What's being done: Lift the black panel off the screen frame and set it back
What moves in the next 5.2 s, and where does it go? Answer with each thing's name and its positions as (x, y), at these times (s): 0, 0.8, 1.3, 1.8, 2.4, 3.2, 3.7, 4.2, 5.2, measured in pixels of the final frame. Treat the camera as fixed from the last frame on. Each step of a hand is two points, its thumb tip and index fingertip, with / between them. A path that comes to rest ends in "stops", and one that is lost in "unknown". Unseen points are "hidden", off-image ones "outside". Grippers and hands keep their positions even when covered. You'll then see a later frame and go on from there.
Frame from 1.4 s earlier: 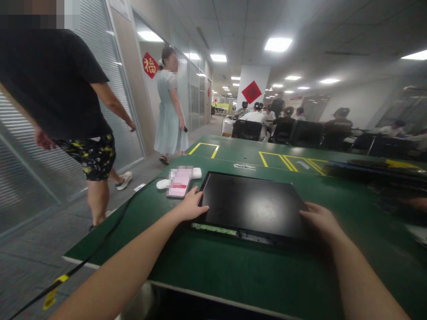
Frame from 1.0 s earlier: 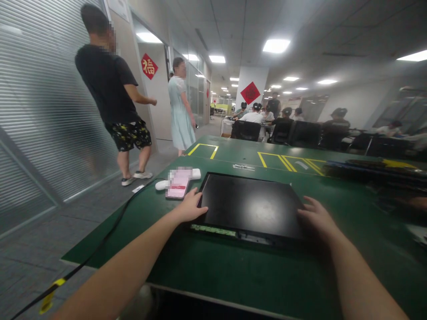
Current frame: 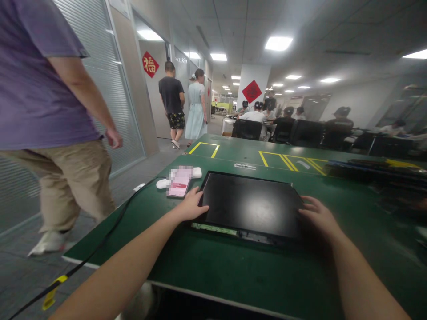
left hand: (209, 208)/(205, 194) (208, 208)/(204, 194) (208, 207)/(204, 194) (202, 198)/(204, 191) (201, 199)/(204, 192) (198, 201)/(210, 197) (198, 201)/(210, 199) (198, 200)/(208, 200) (194, 201)/(206, 194)
right hand: (299, 210)/(299, 198) (300, 212)/(298, 202) (303, 210)/(299, 205) (307, 217)/(302, 211) (309, 219)/(302, 211) unknown

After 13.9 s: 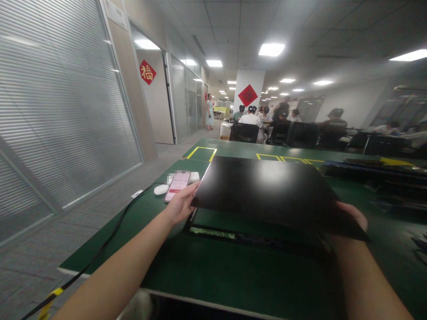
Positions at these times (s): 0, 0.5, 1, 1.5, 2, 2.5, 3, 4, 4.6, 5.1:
black flat display panel: (270, 188) (239, 187) (240, 192) (244, 197) (246, 199) stops
left hand: (199, 188)/(207, 182) (189, 183)/(193, 173) (193, 194)/(194, 180) (199, 199)/(197, 186) (204, 201)/(202, 188) (204, 201)/(203, 189) (205, 203)/(203, 190) (204, 203)/(203, 191) (204, 202)/(203, 190) (206, 192)/(204, 188)
right hand: (334, 206)/(337, 202) (304, 207)/(297, 199) (306, 206)/(306, 201) (308, 204)/(308, 203) (309, 206)/(309, 206) (306, 208)/(306, 209) (306, 209)/(306, 211) stops

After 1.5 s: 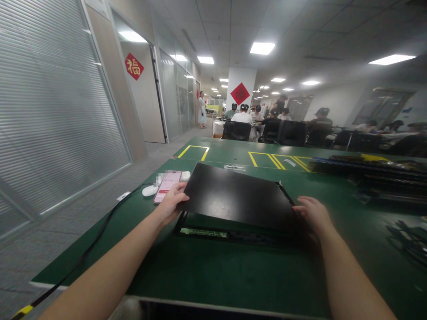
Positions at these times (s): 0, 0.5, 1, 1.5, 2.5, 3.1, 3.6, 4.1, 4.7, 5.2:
black flat display panel: (236, 195) (238, 197) (239, 198) (240, 197) (240, 198) (241, 198) (240, 197) (241, 202) stops
left hand: (190, 199)/(188, 186) (195, 201)/(193, 187) (196, 201)/(195, 189) (196, 202)/(195, 189) (195, 203)/(194, 190) (196, 202)/(195, 190) (197, 192)/(195, 188) (196, 201)/(193, 195) (197, 206)/(194, 202) (198, 203)/(195, 198)
right hand: (297, 200)/(297, 199) (298, 201)/(298, 202) (295, 203)/(296, 204) (295, 204)/(295, 206) stops

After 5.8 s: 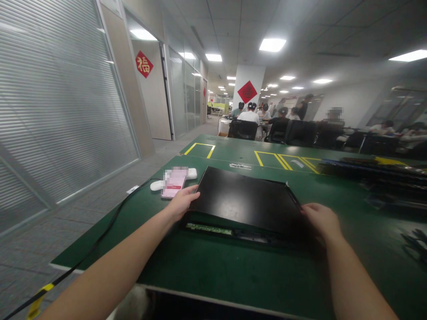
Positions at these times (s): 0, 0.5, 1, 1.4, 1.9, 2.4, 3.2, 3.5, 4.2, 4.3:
left hand: (202, 195)/(203, 185) (203, 195)/(203, 185) (203, 198)/(202, 189) (201, 202)/(199, 194) (203, 204)/(200, 197) (201, 202)/(201, 199) (203, 200)/(204, 194) (202, 215)/(206, 201) (200, 223)/(208, 212) (200, 223)/(208, 212)
right hand: (305, 209)/(301, 210) (305, 208)/(301, 210) (305, 209)/(302, 211) (305, 209)/(302, 211) (306, 209)/(302, 210) (305, 209)/(302, 211) (304, 209)/(302, 211) (305, 209)/(302, 209) (293, 210)/(287, 208) (292, 210)/(287, 208)

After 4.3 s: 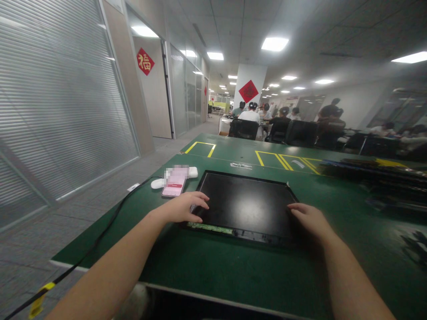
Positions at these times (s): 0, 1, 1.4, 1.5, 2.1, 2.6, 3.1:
left hand: (200, 222)/(209, 211) (195, 197)/(201, 195) (194, 197)/(200, 196) (194, 197)/(201, 196) (194, 197)/(202, 194) (193, 197)/(203, 192) (199, 192)/(202, 181)
right hand: (293, 210)/(287, 208) (304, 215)/(299, 210) stops

